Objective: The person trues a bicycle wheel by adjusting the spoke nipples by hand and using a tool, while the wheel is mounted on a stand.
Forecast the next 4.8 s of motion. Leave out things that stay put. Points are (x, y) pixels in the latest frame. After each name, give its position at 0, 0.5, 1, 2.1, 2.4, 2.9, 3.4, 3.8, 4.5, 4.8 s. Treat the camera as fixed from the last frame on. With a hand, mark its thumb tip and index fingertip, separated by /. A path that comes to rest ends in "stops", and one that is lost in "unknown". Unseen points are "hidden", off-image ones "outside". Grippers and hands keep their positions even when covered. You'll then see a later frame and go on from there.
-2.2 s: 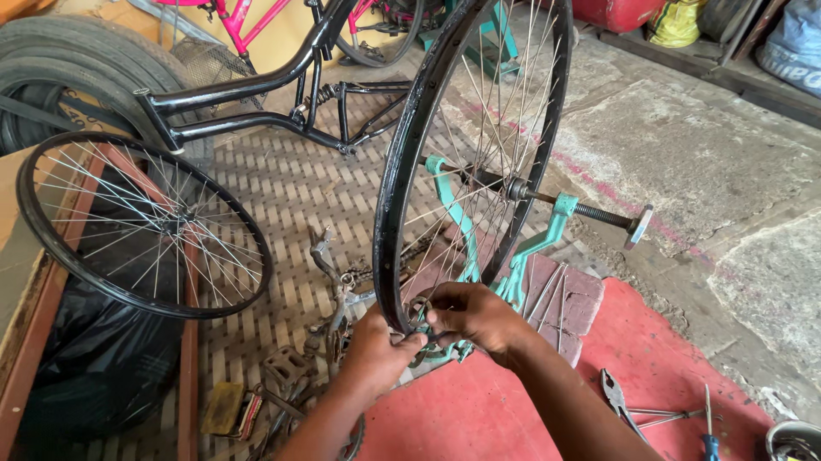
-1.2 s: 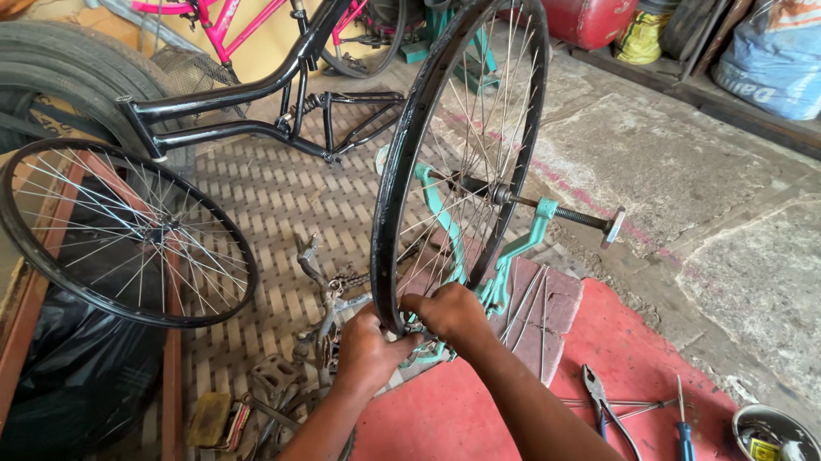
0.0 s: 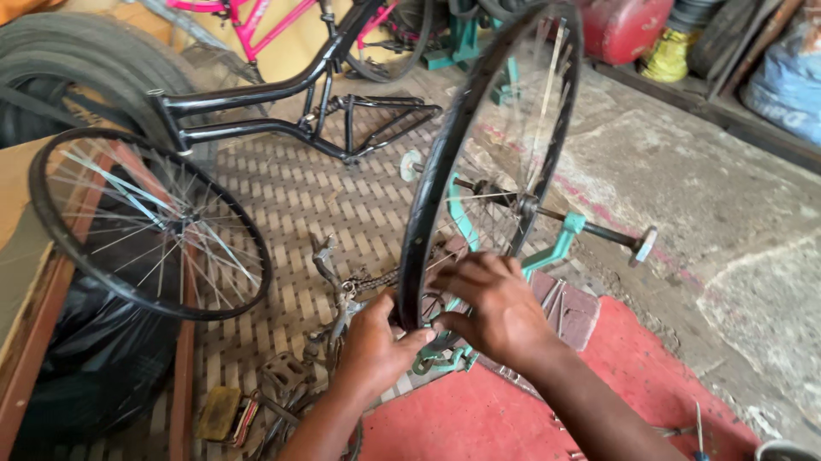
black spoked bicycle wheel: (498, 186) (482, 177) (480, 177) (498, 172) (488, 175) (486, 184) (477, 183) (477, 183) (475, 190) (474, 191)
small metal ring spoke wrench: (432, 302) (454, 255) (477, 203) (490, 171) (479, 171) (481, 177) (473, 173) (482, 167) (494, 169) (482, 167)
left hand: (431, 334)/(413, 309) (403, 271)/(413, 256) (431, 202)/(433, 190) (448, 185)/(459, 191) (447, 181)/(459, 184) (452, 179)/(465, 178) (456, 171)/(465, 184) (455, 169)/(466, 159) (458, 170)/(472, 187) (459, 164)/(472, 188)
right hand: (444, 324)/(434, 285) (444, 265)/(428, 227) (470, 195)/(479, 191) (470, 175)/(486, 152) (469, 179)/(479, 151) (479, 180)/(463, 161) (465, 175)/(470, 145) (478, 161)/(494, 163) (483, 179)/(468, 160) (479, 175)/(468, 149)

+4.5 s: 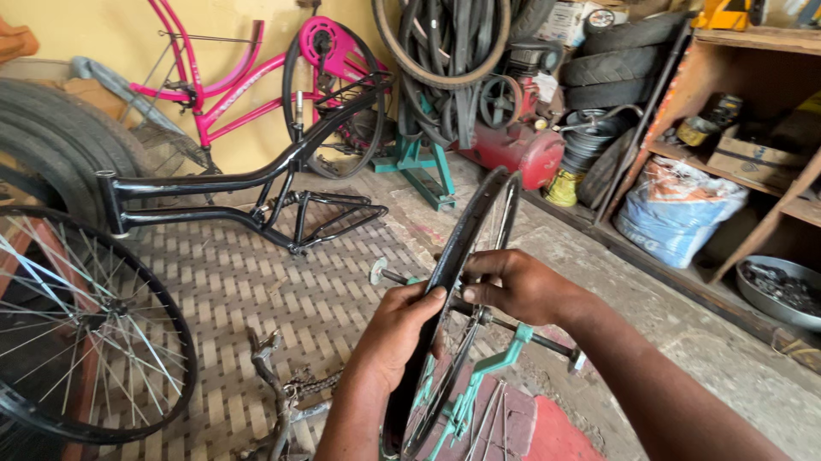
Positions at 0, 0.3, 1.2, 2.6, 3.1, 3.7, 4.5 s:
black spoked bicycle wheel: (455, 307) (455, 308) (462, 301) (462, 306) (464, 309) (467, 303) (474, 303)
small metal ring spoke wrench: (472, 289) (462, 286) (471, 276) (466, 293) (464, 294) (461, 301) (456, 310)
left hand: (442, 289)/(452, 304) (442, 283)/(451, 303) (439, 296)/(450, 310) (438, 300)/(447, 301) (442, 308)/(448, 311) (440, 313)/(446, 318) (434, 318)/(444, 321)
right hand: (463, 298)/(449, 278) (460, 294)/(449, 269) (467, 281)/(465, 284) (452, 310)/(466, 271) (452, 307)/(470, 290) (446, 319)/(472, 316) (457, 315)/(454, 324)

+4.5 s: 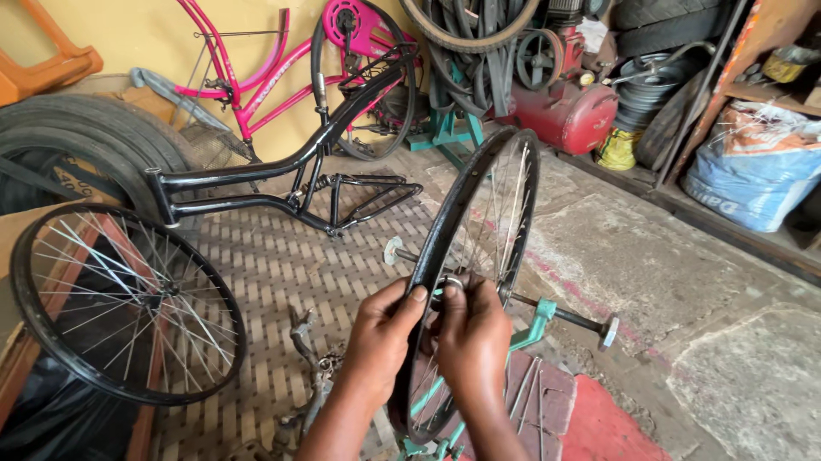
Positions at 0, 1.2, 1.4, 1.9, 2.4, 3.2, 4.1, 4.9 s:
black spoked bicycle wheel: (468, 275) (471, 279) (476, 277) (466, 270) (464, 271) (474, 278) (525, 365) (518, 368)
small metal ring spoke wrench: (452, 283) (548, 315) (563, 322) (555, 324) (554, 325) (604, 313) (631, 455) outside
left hand: (424, 291)/(437, 295) (388, 298)/(389, 289) (384, 321)/(383, 313) outside/(376, 436) (390, 459)/(390, 437) outside (560, 432)/(532, 406) outside
right hand: (451, 288)/(450, 298) (548, 300)/(552, 303) (565, 310)/(583, 300) (559, 312)/(565, 309) (561, 316)/(562, 312) (598, 294)/(589, 293) (637, 460)/(621, 442) outside

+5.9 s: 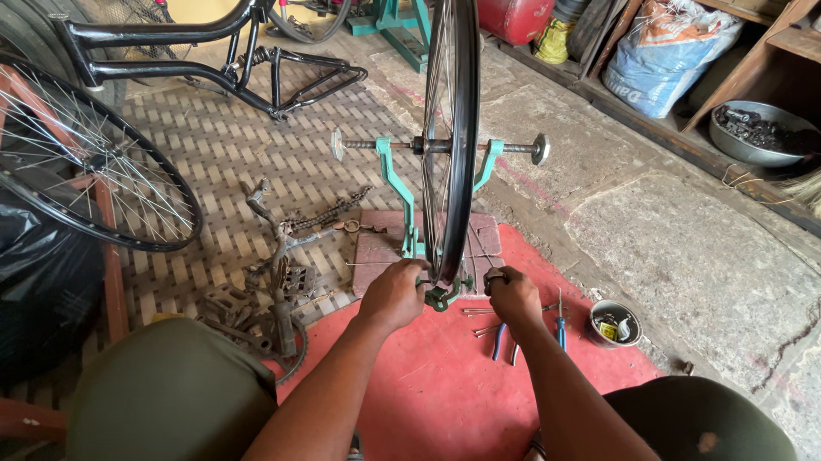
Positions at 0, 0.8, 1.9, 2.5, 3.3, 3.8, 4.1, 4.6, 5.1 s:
small metal ring spoke wrench: (495, 278) (483, 272) (486, 262) (480, 248) hidden hidden hidden hidden hidden
left hand: (420, 286)/(423, 265) (427, 287)/(427, 275) (444, 279)/(435, 275) (454, 286)/(443, 284) (431, 299)/(424, 291) (442, 288)/(437, 285) (441, 290)/(438, 285) (442, 289)/(437, 285) (438, 292)/(434, 291)
right hand: (496, 274)/(491, 278) (482, 272)/(474, 276) (490, 270)/(480, 258) (477, 254)/(474, 242) (476, 281)/(474, 279) (472, 281)/(475, 286) (472, 282)/(475, 285) (471, 279)/(478, 295) (472, 281)/(479, 297)

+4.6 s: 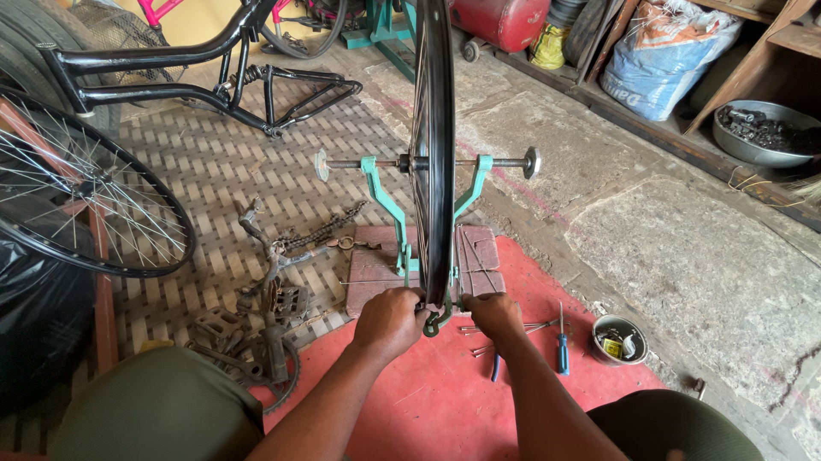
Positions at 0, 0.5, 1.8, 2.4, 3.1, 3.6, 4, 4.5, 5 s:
black spoked bicycle wheel: (434, 161) (433, 163) (406, 159) (399, 156) (404, 160) stops
right hand: (464, 298)/(473, 314) (465, 300)/(474, 316) (445, 272)/(438, 263) (437, 279)/(423, 272) (430, 276)/(426, 276) (426, 287)/(429, 276) (427, 289)/(428, 274) (420, 287)/(425, 283) (429, 281)/(426, 279)

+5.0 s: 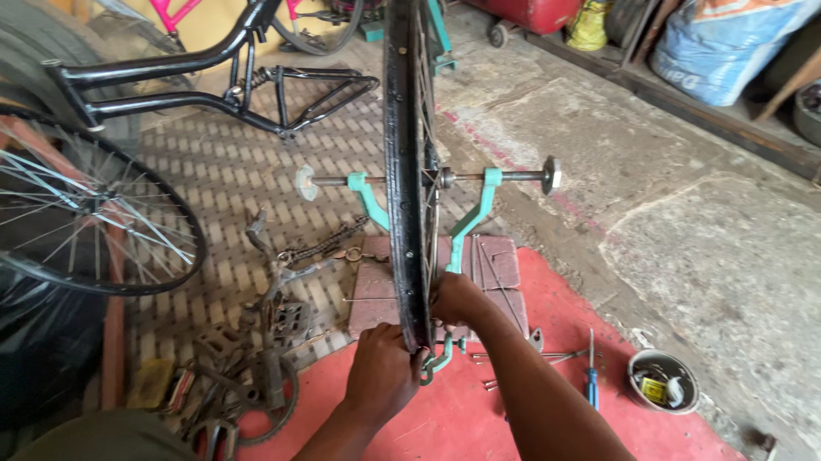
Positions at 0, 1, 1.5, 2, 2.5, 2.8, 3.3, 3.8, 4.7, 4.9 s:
black spoked bicycle wheel: (413, 177) (410, 173) (398, 154) (402, 156) (399, 157) (405, 157) (403, 153) (406, 151) stops
small metal ring spoke wrench: hidden (425, 297) (384, 286) (386, 279) (388, 271) (396, 272) (371, 274) (375, 278) hidden hidden
left hand: (424, 354)/(423, 348) (451, 383)/(421, 329) (382, 342)/(365, 298) (371, 338)/(353, 295) (374, 338)/(364, 313) (374, 337)/(369, 302) (358, 330)/(349, 270) (359, 331)/(346, 279) (358, 330)/(345, 268) (358, 328)/(342, 264)
right hand: (434, 308)/(433, 305) (426, 306)/(422, 297) (391, 288)/(390, 278) (396, 288)/(401, 290) (387, 274)/(391, 273) (385, 283)/(396, 277) (359, 282)/(383, 272) (376, 278)/(375, 270) (388, 271)/(391, 267) (381, 267)/(388, 266)

